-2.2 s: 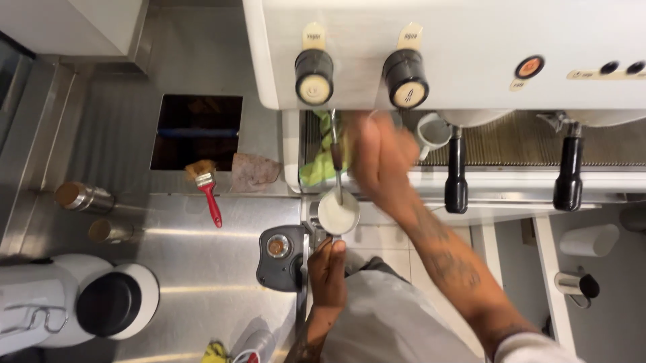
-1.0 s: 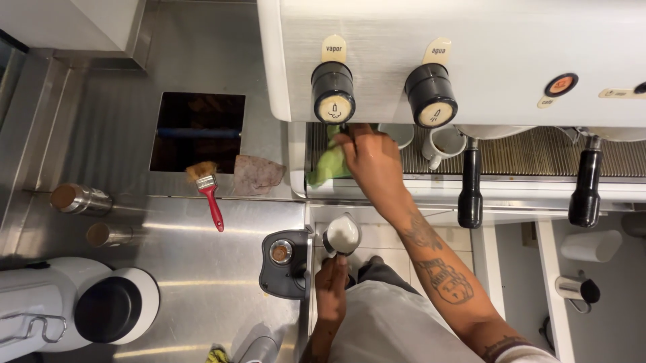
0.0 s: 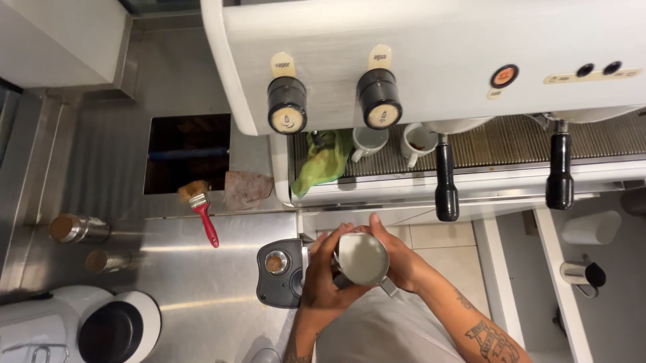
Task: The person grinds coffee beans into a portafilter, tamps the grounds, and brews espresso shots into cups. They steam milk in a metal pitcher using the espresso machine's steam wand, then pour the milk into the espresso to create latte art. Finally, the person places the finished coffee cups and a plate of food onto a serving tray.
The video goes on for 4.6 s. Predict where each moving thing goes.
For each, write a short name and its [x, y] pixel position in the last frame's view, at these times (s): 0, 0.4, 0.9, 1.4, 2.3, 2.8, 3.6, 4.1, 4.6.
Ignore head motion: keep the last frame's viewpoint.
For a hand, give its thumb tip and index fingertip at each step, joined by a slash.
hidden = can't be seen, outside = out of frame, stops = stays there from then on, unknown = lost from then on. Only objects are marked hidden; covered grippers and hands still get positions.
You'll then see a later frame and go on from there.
metal milk pitcher: [361, 258] [379, 253] [478, 284] [635, 311] outside outside outside outside outside
white coffee cup: [369, 139] [369, 139] [356, 148] [396, 149] hidden hidden outside outside outside
left hand: [378, 286]/[345, 228] [392, 272]/[356, 218] [343, 164]/[345, 165] [381, 160]/[375, 157] unknown
right hand: [376, 216]/[346, 234] [410, 272]/[399, 278] [512, 321]/[505, 347] outside outside outside outside outside outside

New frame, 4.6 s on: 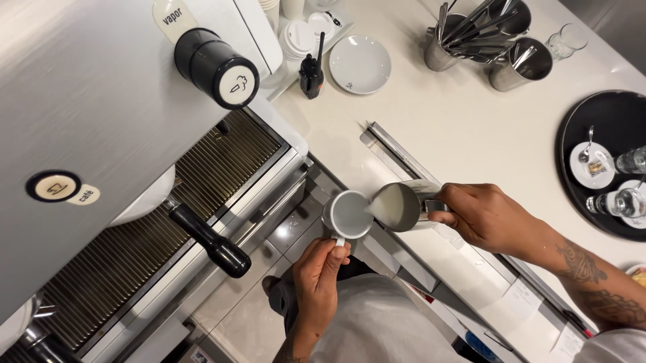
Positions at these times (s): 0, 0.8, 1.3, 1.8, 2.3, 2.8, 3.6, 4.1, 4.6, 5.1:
metal milk pitcher: [402, 207] [400, 142] [400, 119] [404, 100] [412, 101] [416, 97] [409, 98] [378, 85] [369, 87] [369, 87]
white coffee cup: [349, 215] [361, 162] [367, 141] [372, 128] [378, 130] [373, 140] stops
small white espresso jug: [399, 187] [399, 187] [399, 187] [399, 187] [399, 187] [399, 187] [399, 187] [399, 187] [399, 187] [408, 173]
left hand: [339, 247]/[347, 246] [351, 194]/[360, 193] [357, 174]/[366, 177] [364, 164]/[361, 160] [373, 167]/[360, 153] [357, 183]/[346, 174] [352, 190]/[343, 182] [354, 214]/[349, 200] [377, 201]/[371, 190] [400, 195]/[391, 174]
right hand: [432, 217]/[448, 209] [424, 162]/[438, 159] [422, 146]/[438, 144] [420, 131]/[434, 127] [422, 126]/[438, 120] [421, 121]/[436, 114] [416, 114]/[429, 112] [394, 87]/[396, 104] [416, 117]/[399, 103] [411, 190]/[414, 158]

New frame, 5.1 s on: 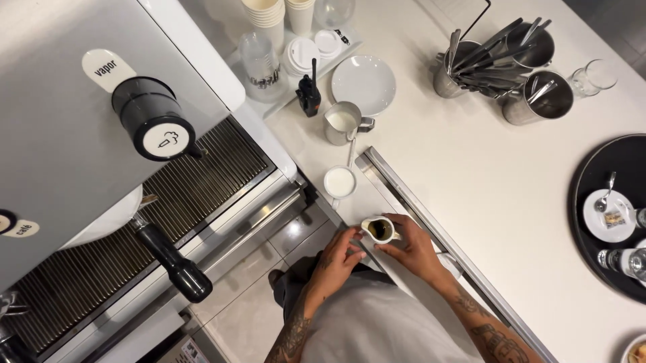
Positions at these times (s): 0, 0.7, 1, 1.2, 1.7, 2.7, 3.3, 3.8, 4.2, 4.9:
white coffee cup: [339, 183] [339, 183] [339, 183] [339, 183] [339, 183] [339, 183] [339, 183] [339, 183] [331, 192] [325, 185]
small white espresso jug: [380, 230] [366, 198] [356, 198] [352, 198] [343, 200] [326, 205] [328, 214] [349, 214] [368, 229] [351, 221]
left hand: [364, 256]/[359, 230] [345, 271]/[339, 248] [342, 275]/[335, 252] [341, 276]/[334, 252] [343, 277]/[335, 253] [342, 276]/[333, 252] [342, 273]/[332, 249] [333, 244]/[318, 226] [345, 212]/[316, 185] [333, 211]/[323, 204]
right hand: [377, 252]/[387, 216] [378, 214]/[371, 180] [372, 211]/[363, 179] [371, 211]/[361, 180] [368, 212]/[359, 182] [364, 215]/[352, 184] [369, 223]/[353, 194] [368, 230]/[367, 194] [374, 244]/[379, 211] [359, 133]/[362, 130]

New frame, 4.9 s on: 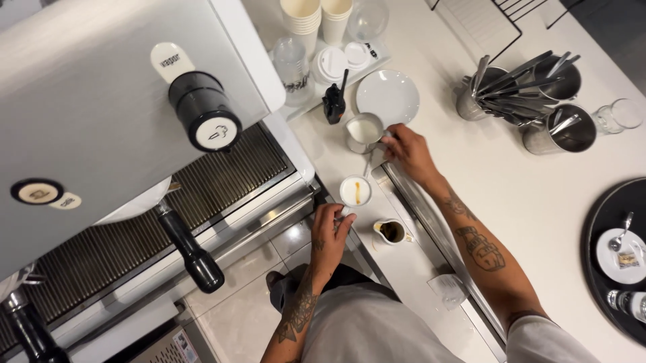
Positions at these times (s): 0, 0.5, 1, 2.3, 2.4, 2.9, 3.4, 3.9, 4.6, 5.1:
metal milk pitcher: [364, 133] [389, 165] [387, 187] [417, 160] [424, 152] [421, 139] stops
small metal spoon: [368, 162] [368, 162] [368, 162] [368, 162] [368, 162] [368, 162] [369, 161] [376, 184] [377, 187] [378, 194]
left hand: [352, 215]/[342, 207] [358, 217]/[336, 192] [363, 221]/[339, 190] [360, 227]/[329, 185] [356, 226]/[326, 184] [346, 223]/[327, 185] [338, 222]/[323, 187] [351, 214]/[335, 183] [352, 220]/[332, 184] [354, 223]/[331, 184]
right hand: [385, 138]/[387, 135] [415, 171]/[419, 159] [411, 198]/[414, 185] [442, 166]/[445, 166] [447, 162]/[450, 164] [391, 166]/[399, 168] [377, 147]/[381, 151] [375, 186]/[379, 184] [373, 194]/[378, 190] [374, 200]/[379, 197]

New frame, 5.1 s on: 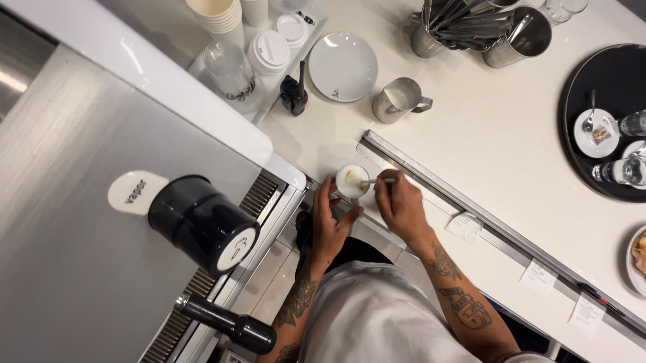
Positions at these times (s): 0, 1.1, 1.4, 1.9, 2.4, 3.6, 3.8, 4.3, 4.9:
white coffee cup: [352, 182] [355, 188] [368, 187] [502, 174] [582, 144] [577, 109] [579, 110] [590, 114] outside
small metal spoon: [374, 182] [374, 148] [435, 266] stops
white plate with toasted ham sandwich: [638, 257] [638, 257] [638, 257] [638, 257] [638, 257] [625, 191] [637, 158] [590, 57] [553, 58]
left hand: [361, 208]/[329, 174] [365, 202]/[338, 174] [374, 202]/[350, 173] [481, 196]/[470, 155] [558, 162]/[555, 128] [542, 127]/[530, 95] [539, 129]/[530, 96] [550, 134]/[535, 98] [573, 182]/[546, 159]
right hand: [376, 182]/[381, 177] [389, 157]/[389, 153] [405, 165]/[407, 150] [531, 257]/[528, 250] [631, 308]/[623, 300] outside outside [615, 87]/[619, 80] [580, 78]/[580, 74]

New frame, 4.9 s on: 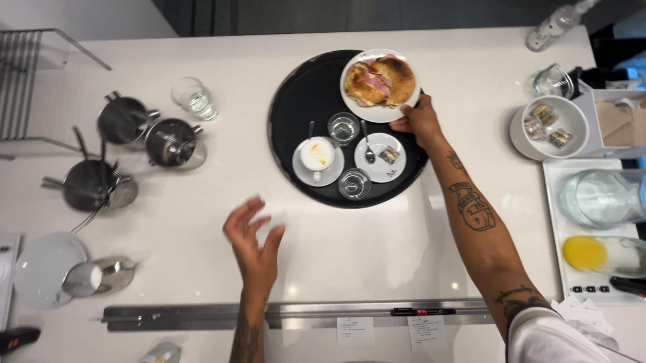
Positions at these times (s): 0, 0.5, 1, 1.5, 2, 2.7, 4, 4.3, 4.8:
metal milk pitcher: [98, 276] [98, 276] [98, 276] hidden hidden [145, 244] outside outside outside
white plate with toasted ham sandwich: [380, 85] [408, 127] [408, 127] [408, 127] [408, 127] [408, 127] hidden hidden hidden
left hand: [282, 225]/[246, 204] outside/[185, 360] outside outside outside outside outside outside outside
right hand: [405, 102]/[411, 98] [408, 181]/[420, 171] outside outside outside [214, 228]/[226, 209] outside outside outside

